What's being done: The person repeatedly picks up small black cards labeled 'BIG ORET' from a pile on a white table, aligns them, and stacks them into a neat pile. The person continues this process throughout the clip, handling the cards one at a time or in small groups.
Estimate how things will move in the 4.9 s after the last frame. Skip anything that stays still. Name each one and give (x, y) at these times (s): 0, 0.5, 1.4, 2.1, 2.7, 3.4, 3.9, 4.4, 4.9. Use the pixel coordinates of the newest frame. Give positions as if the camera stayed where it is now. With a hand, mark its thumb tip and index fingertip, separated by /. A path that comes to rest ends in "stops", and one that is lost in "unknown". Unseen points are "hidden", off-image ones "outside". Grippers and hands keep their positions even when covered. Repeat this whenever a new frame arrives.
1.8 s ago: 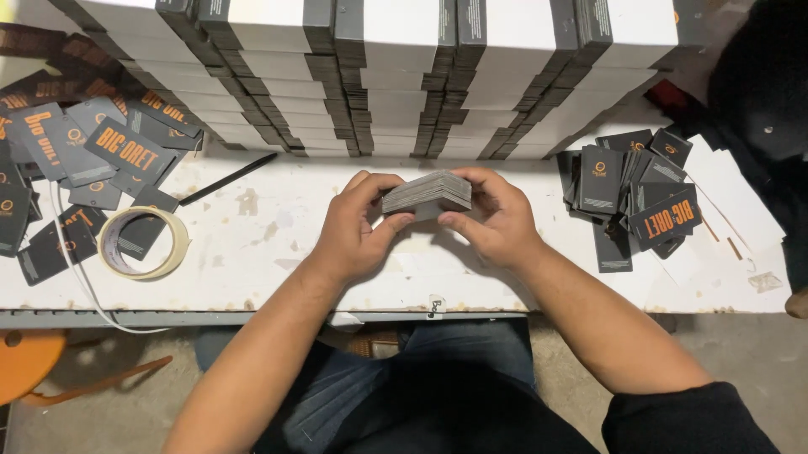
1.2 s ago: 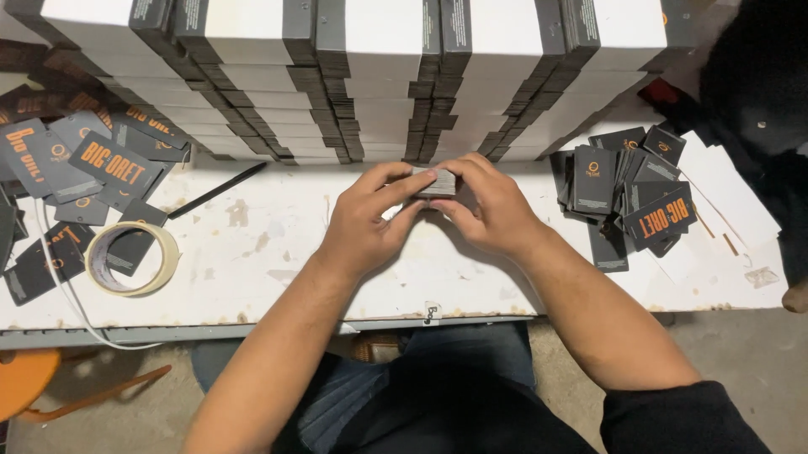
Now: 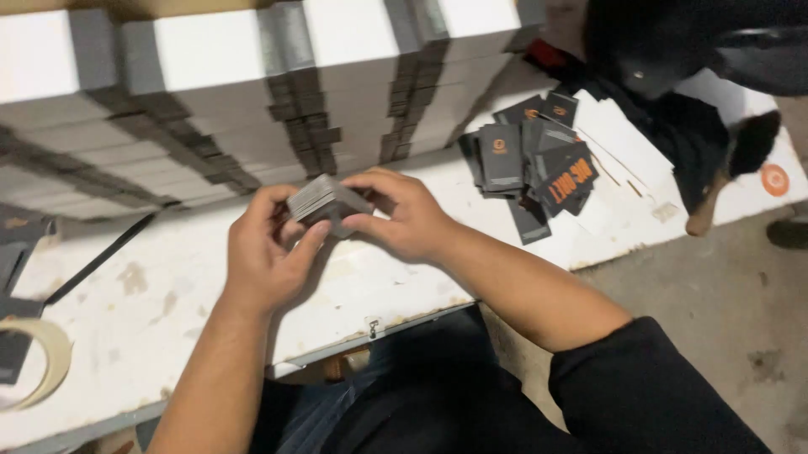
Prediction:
stack of black cards: (328, 206) (339, 215) (342, 210) (343, 211) (344, 212) (344, 211) (346, 220) (338, 220) (338, 225)
left hand: (321, 228)/(301, 200) (325, 235)/(334, 192) (311, 226)/(329, 200) (326, 228)/(327, 204) (324, 235)/(319, 200) (326, 230)/(313, 205) (335, 242)/(323, 219) (343, 241)/(346, 209) (340, 238)/(343, 228)
right hand: (344, 221)/(342, 185) (342, 228)/(329, 195) (359, 224)/(347, 190) (361, 218)/(346, 183) (371, 225)/(364, 196) (371, 222)/(364, 194) (366, 227)/(365, 192) (339, 230)/(333, 219) (338, 244)/(327, 206)

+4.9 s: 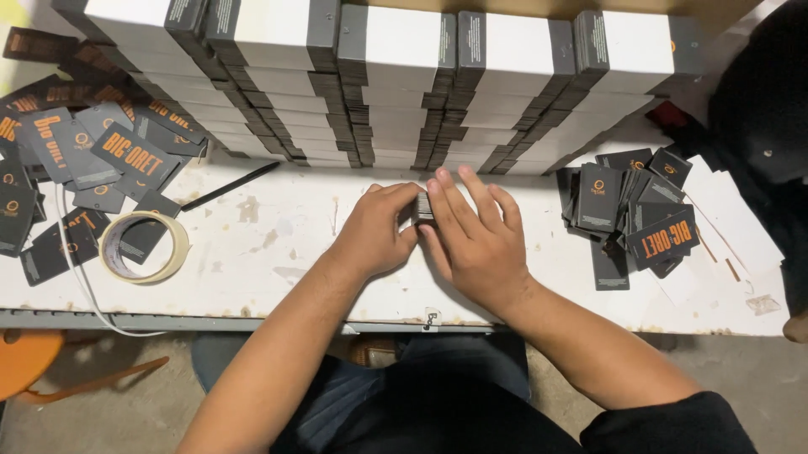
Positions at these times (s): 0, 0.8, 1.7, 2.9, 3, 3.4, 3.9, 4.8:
stack of black cards: (424, 208) (432, 205) (433, 198) (439, 200) (438, 202) (442, 206) (439, 208) (432, 207)
left hand: (418, 222)/(424, 213) (432, 229)/(433, 205) (418, 202)/(433, 181) (424, 208)/(435, 186) (423, 210)/(432, 187) (423, 223)/(430, 196) (416, 218)/(428, 193) (428, 220)/(420, 197)
right hand: (423, 223)/(426, 185) (439, 222)/(447, 194) (444, 207)/(443, 186) (453, 217)/(464, 168) (453, 221)/(458, 185) (442, 218)/(455, 178) (444, 224)/(449, 195) (432, 225)/(437, 200)

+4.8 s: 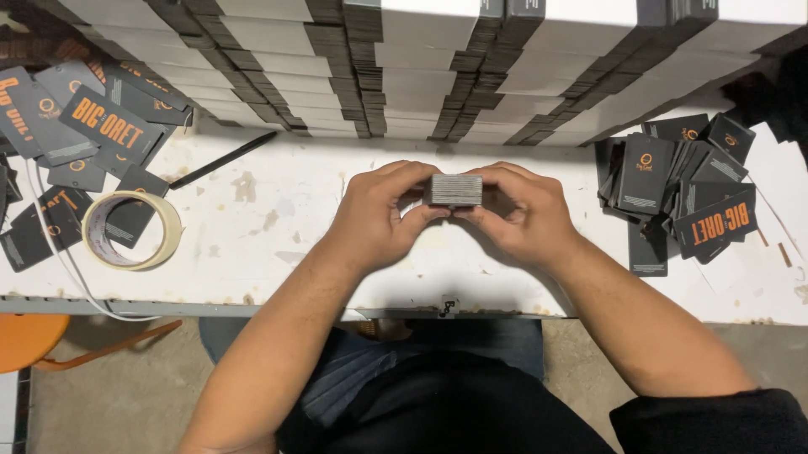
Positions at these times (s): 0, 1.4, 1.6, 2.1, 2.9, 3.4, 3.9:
stack of black cards: (454, 192) (454, 192) (458, 193) (454, 184) (455, 182) (459, 186) (377, 162)
left hand: (450, 208)/(441, 180) (448, 195)/(446, 175) (437, 192)/(445, 170) (451, 198)/(439, 173) (451, 200)/(446, 170) (464, 203)/(455, 178) (392, 168)/(367, 146)
right hand: (454, 211)/(460, 183) (447, 203)/(460, 175) (447, 196)/(462, 167) (452, 196)/(467, 174) (454, 200)/(471, 176) (455, 207)/(467, 167) (779, 186)/(775, 176)

